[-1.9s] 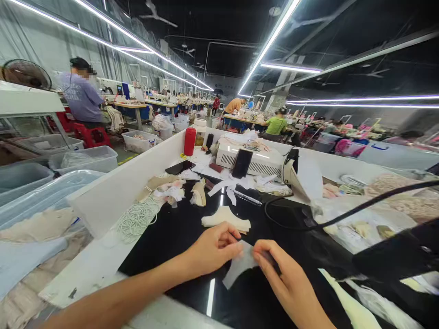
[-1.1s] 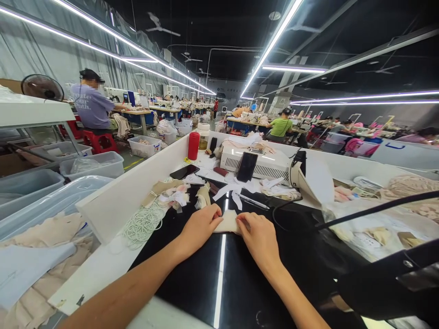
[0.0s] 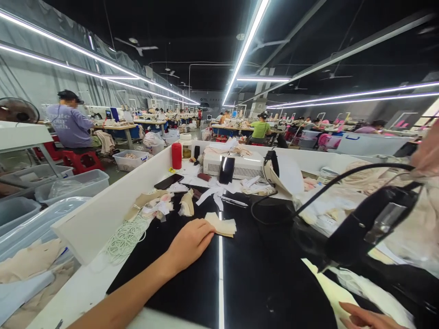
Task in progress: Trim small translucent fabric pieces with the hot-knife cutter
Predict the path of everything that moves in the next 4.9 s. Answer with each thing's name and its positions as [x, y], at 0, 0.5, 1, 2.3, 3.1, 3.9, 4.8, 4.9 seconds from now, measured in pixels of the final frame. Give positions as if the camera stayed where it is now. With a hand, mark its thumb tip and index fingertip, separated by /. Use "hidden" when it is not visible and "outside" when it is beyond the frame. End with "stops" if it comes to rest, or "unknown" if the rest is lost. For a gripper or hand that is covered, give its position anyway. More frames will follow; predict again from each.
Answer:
translucent fabric piece: hidden hidden hidden [371, 269] outside [271, 303] [255, 286] [255, 286]
left hand: [212, 233]/[216, 235] [257, 299]/[269, 310] outside outside [313, 297]/outside [263, 284]/[251, 284] [230, 259]/[232, 264] [230, 259]/[231, 261]

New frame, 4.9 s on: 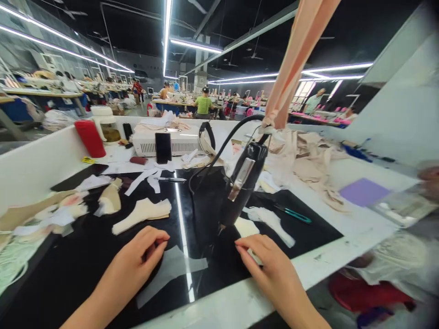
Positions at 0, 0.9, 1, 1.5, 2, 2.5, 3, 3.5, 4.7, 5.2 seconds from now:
translucent fabric piece: hidden hidden hidden [256, 213] [272, 219] [287, 213] [226, 253] [177, 278] [183, 254] [172, 275]
left hand: [166, 243]/[169, 243] [166, 246]/[172, 244] [167, 247]/[172, 243] [166, 246]/[171, 242] [166, 247]/[172, 242] [166, 247]/[172, 242] [172, 255]/[176, 247] [175, 251]/[173, 260] [162, 231]/[153, 256] [161, 231]/[158, 249]
right hand: [243, 247]/[237, 248] [257, 216]/[260, 212] [258, 216]/[260, 212] [263, 212]/[265, 210] [271, 207]/[272, 206] [290, 199]/[286, 200] [226, 232]/[224, 240] [172, 254]/[172, 254] [205, 247]/[221, 274] unknown

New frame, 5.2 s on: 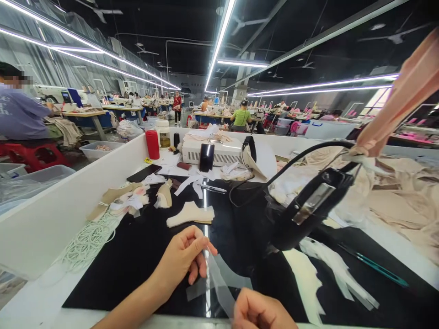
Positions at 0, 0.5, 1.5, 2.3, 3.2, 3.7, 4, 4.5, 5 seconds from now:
translucent fabric piece: [219, 279] [229, 291] [233, 284] [220, 273] [218, 277] [220, 276] [219, 267] stops
left hand: [212, 233]/[204, 249] [217, 296]/[208, 291] [236, 278]/[226, 280] [208, 267]/[206, 277] [209, 269]/[204, 285] [209, 277]/[211, 288] [218, 284]/[221, 283] [220, 285]/[221, 278] [218, 287]/[221, 280]

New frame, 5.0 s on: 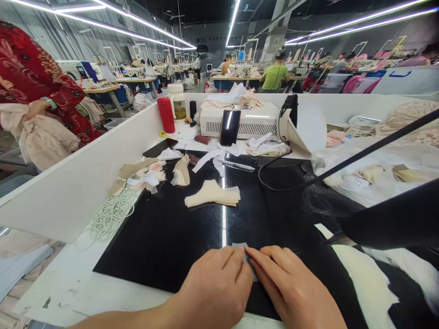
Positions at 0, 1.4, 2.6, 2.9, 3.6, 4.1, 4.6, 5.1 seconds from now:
black hot-knife cutter: [396, 219] hidden [389, 219] [392, 219] [386, 218] [377, 216] [367, 211] [402, 214]
translucent fabric piece: [245, 253] [265, 281] [265, 284] [265, 284] [266, 287] [266, 287] [266, 287] [255, 266]
left hand: [243, 276]/[246, 266] [267, 307]/[252, 280] [269, 305]/[255, 281] [269, 304]/[255, 281] [269, 304]/[256, 280] [268, 303]/[256, 281] [268, 306]/[256, 281] [258, 287]/[247, 266]

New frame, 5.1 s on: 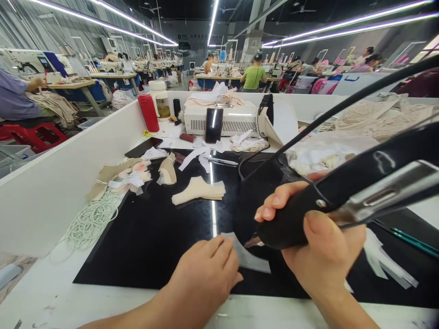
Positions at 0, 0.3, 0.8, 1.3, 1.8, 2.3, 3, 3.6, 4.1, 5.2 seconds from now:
black hot-knife cutter: [346, 192] [388, 217] [419, 217] [415, 228] [415, 231] [422, 230] [417, 240] [386, 226] [277, 213] [253, 214]
translucent fabric piece: [241, 254] [244, 252] [260, 266] [262, 268] [259, 268] [258, 266] [259, 266] [230, 251] [213, 256] [208, 263]
left hand: [244, 272]/[234, 255] [246, 270]/[240, 252] [259, 269]/[260, 261] [259, 268]/[257, 268] [256, 267]/[255, 269] [254, 268]/[254, 267] [253, 269]/[255, 266] [215, 268]/[221, 247] [200, 263]/[200, 257] [194, 279]/[201, 269]
right hand: [301, 209]/[308, 182] [340, 223]/[346, 195] [348, 228]/[359, 201] [347, 241]/[355, 207] [345, 245]/[348, 207] [361, 242]/[360, 207] [355, 253]/[356, 215] [320, 253]/[313, 214] [228, 228]/[242, 208] [213, 229]/[228, 206]

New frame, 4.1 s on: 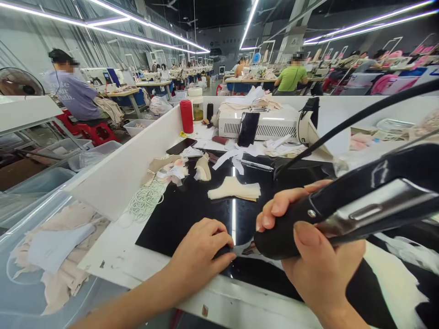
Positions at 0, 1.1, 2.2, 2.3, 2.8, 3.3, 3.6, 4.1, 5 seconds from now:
black hot-knife cutter: [343, 206] [313, 206] [310, 215] [323, 213] [356, 202] [333, 201] [335, 201] [335, 213] [361, 210]
translucent fabric piece: [246, 251] [242, 256] [238, 257] [243, 255] [259, 253] [261, 253] [262, 254] [259, 258] [251, 243]
left hand: [231, 255]/[232, 249] [228, 266]/[234, 259] [226, 259]/[232, 253] [226, 258]/[232, 254] [243, 261]/[261, 238] [248, 280]/[263, 240] [249, 281]/[263, 240] [248, 287]/[265, 238] [232, 239]/[230, 239]
right hand: [287, 214]/[298, 201] [269, 214]/[281, 199] [266, 221]/[276, 206] [280, 217]/[293, 198] [315, 199]/[336, 183] [297, 199]/[320, 184] [296, 197]/[319, 185] [298, 211]/[317, 195] [329, 202]/[354, 187]

